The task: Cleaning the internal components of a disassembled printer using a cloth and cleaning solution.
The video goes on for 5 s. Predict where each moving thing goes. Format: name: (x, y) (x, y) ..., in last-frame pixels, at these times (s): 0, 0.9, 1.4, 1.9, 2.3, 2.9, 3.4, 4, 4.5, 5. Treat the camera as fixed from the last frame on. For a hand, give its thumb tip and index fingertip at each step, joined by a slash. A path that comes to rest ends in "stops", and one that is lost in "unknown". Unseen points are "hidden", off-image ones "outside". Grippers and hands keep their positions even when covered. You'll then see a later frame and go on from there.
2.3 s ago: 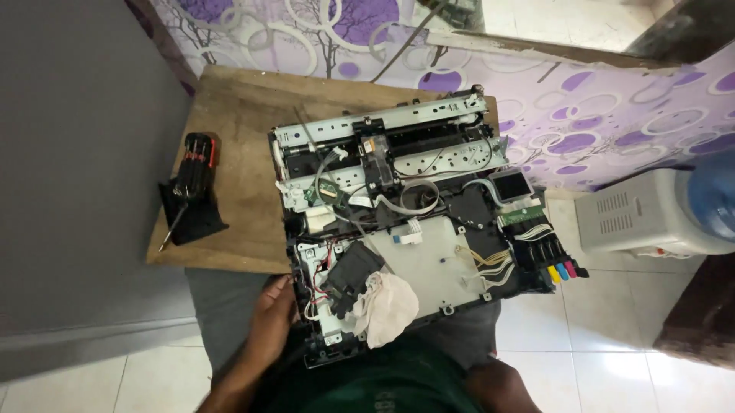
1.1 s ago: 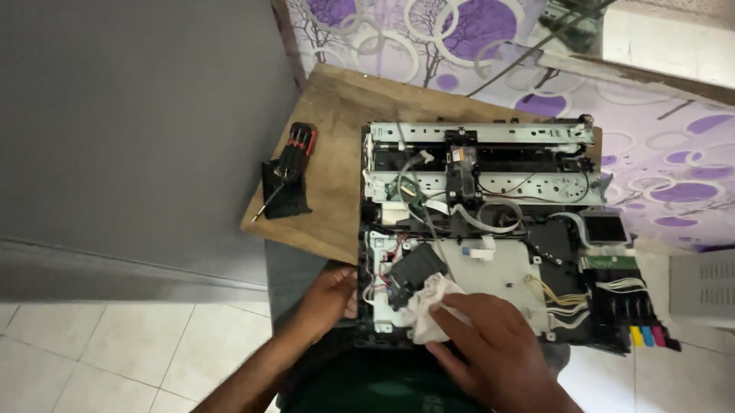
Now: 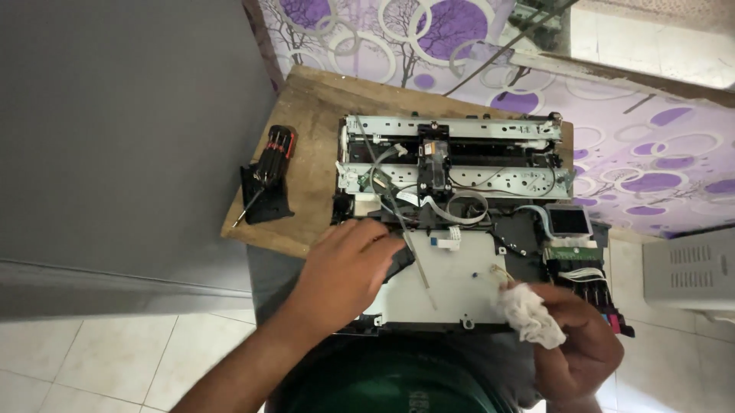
crumpled white cloth: (529, 314) (500, 296) (489, 284) (475, 265) (453, 243) (465, 237) (453, 261) (422, 278) (408, 290) (477, 260)
thin grey encoder strip: (397, 218) (397, 209) (398, 214) (413, 209) (447, 210) (484, 208) (481, 216) (459, 196) (441, 185) (516, 216)
left hand: (382, 258)/(398, 244) (408, 201)/(369, 233) (403, 209)/(383, 230) (417, 205)/(397, 229) (457, 218)/(437, 243) (490, 232)/(482, 246) (487, 223)/(474, 242) (469, 191)/(454, 214) (457, 168)/(439, 194) (490, 250)/(478, 261)
right hand: (537, 325)/(541, 325) (531, 301)/(529, 297) (508, 288)/(511, 286) (501, 277)/(494, 271) (471, 264)/(464, 259) (464, 266)/(464, 253) (454, 267)/(450, 271) (434, 287)/(434, 294) (418, 305)/(419, 308) (502, 275)/(478, 239)

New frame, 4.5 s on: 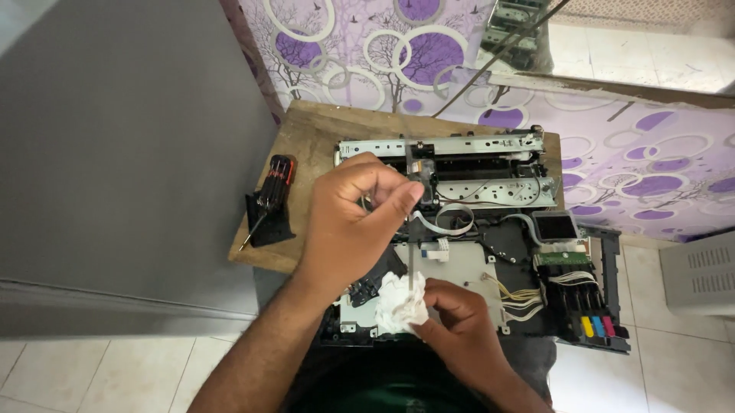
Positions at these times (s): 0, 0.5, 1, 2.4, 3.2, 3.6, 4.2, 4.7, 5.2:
crumpled white cloth: (401, 303) (468, 271) (468, 264) (466, 271) (544, 233) (562, 226) (672, 243) (501, 264) (477, 280)
thin grey encoder strip: (411, 201) (467, 223) (477, 220) (490, 231) (491, 274) (489, 273) (440, 242) (468, 219) (501, 234)
left hand: (419, 184)/(406, 208) (452, 255)/(442, 265) (452, 283)/(434, 286) (443, 302)/(431, 310) (420, 325)/(395, 331) (413, 319)/(395, 327) (411, 306)/(392, 312) (430, 280)/(425, 288) (455, 289)/(458, 287)
right hand: (405, 314)/(406, 318) (484, 282)/(462, 250) (457, 285)/(453, 270) (455, 279)/(458, 257) (537, 250)/(552, 214) (562, 244)/(566, 202) (666, 264)/(667, 227) (526, 284)/(503, 252) (506, 292)/(475, 262)

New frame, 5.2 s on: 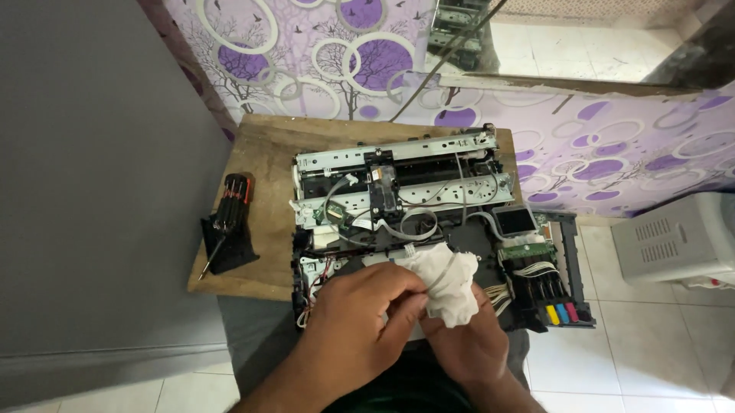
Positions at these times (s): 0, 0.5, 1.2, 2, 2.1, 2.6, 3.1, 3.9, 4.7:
crumpled white cloth: (443, 282) (442, 294) (472, 272) (521, 254) (542, 252) (453, 286) (450, 285) (439, 285) (518, 249)
thin grey encoder strip: (459, 235) (453, 251) (430, 293) (426, 287) (432, 282) (422, 277) (440, 268) (444, 256) (442, 288)
left hand: (419, 299)/(422, 296) (411, 309)/(428, 299) (376, 315)/(372, 325) (325, 314)/(326, 329) (322, 314)/(325, 326) (401, 296)/(400, 301) (417, 297)/(421, 303) (414, 314)/(416, 317) (370, 324)/(368, 328)
right hand: (472, 291)/(440, 265) (430, 299)/(431, 279) (463, 278)/(468, 253) (522, 262)/(521, 237) (542, 263)/(538, 236) (444, 292)/(444, 266) (434, 296)/(438, 270) (432, 297)/(428, 274) (524, 255)/(517, 229)

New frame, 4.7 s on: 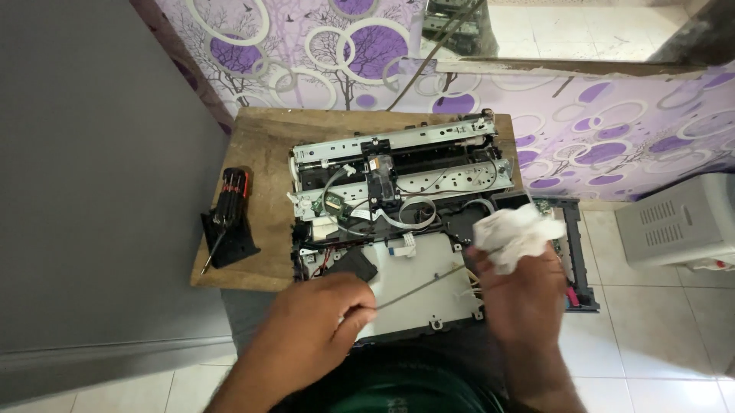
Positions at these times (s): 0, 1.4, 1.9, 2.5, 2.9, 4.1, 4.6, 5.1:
crumpled white cloth: (517, 235) hidden (583, 224) (547, 207) (548, 228) (544, 206) (551, 209) (553, 211)
thin grey encoder strip: (442, 276) (405, 262) (399, 260) (387, 246) (368, 285) (374, 239) (367, 241) (371, 235)
disassembled printer: (409, 229) (409, 229) (402, 229) (388, 217) (390, 249) (383, 210) stops
bundle of white ink tubes: (488, 286) (488, 286) (475, 282) (455, 267) (453, 303) (443, 273) stops
left hand: (369, 313)/(368, 317) (331, 374)/(254, 299) (319, 333)/(285, 272) (291, 306)/(264, 243) (283, 284)/(265, 256) (292, 292)/(258, 219) (290, 301)/(263, 224) (289, 304)/(264, 220)
right hand: (522, 240)/(516, 215) (712, 276)/(688, 232) (596, 235)/(571, 199) (553, 212)/(535, 198) (541, 243)/(539, 237) (539, 214)/(536, 202) (561, 216)/(547, 188) (596, 229)/(558, 185)

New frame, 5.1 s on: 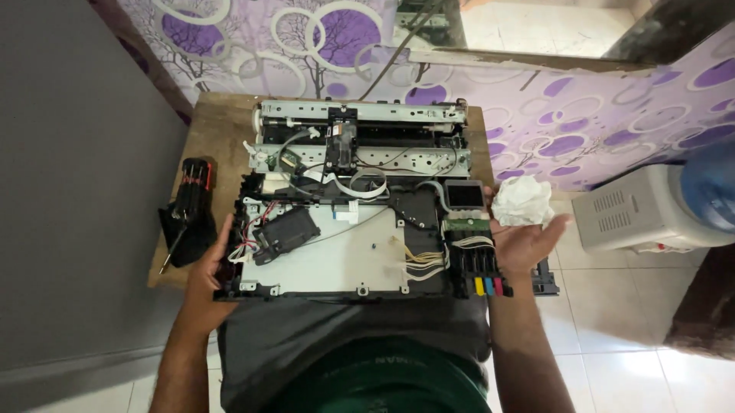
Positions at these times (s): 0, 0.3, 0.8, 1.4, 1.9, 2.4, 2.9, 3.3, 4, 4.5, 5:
crumpled white cloth: (523, 202) (521, 205) (515, 203) (514, 196) (528, 191) (404, 254) (503, 220) (533, 231) (530, 248) stops
bundle of white ink tubes: (424, 264) (425, 266) (425, 266) (427, 265) (425, 271) (423, 268) (420, 266) (420, 266) (420, 263) (434, 258) (440, 266)
left hand: (262, 304)/(232, 217) (258, 308)/(225, 218) (262, 322)/(227, 219) (267, 306)/(233, 216) (266, 291)/(229, 217) (264, 283)/(229, 216) (262, 290)/(225, 219) (213, 293)/(184, 242) (402, 271)/(395, 255) (428, 291)/(423, 290) (446, 310)/(448, 288)
right hand: (562, 218)/(527, 176) (526, 197)/(510, 184) (506, 200)/(503, 203) (496, 193)/(495, 190) (510, 194)/(527, 181) (405, 278)/(395, 230) (497, 229)/(506, 227) (531, 229)/(527, 229) (518, 246)/(515, 238) (519, 245)/(519, 235) (517, 247)/(516, 242)

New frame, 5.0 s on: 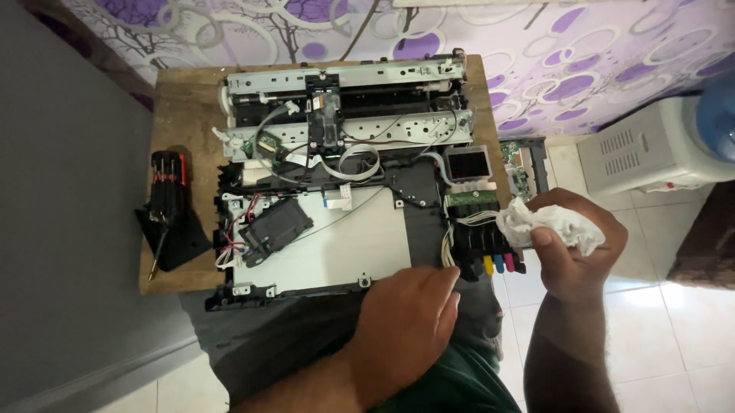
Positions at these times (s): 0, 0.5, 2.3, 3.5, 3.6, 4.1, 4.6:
crumpled white cloth: (549, 226) (549, 225) (380, 240) (385, 233) (385, 231) (378, 241) (389, 253)
small bottle with green cap: hidden hidden hidden hidden hidden (227, 348) (327, 265)
bundle of white ink tubes: (447, 250) (452, 257) hidden (395, 293) (395, 293) (395, 293) hidden
left hand: (456, 299)/(458, 274) (465, 354)/(466, 286) unknown
right hand: (535, 229)/(532, 219) (535, 228)/(531, 214) (401, 263)/(376, 241) (377, 238)/(392, 240) (374, 239)/(383, 234) (377, 233)/(399, 254) (389, 278)/(390, 218)

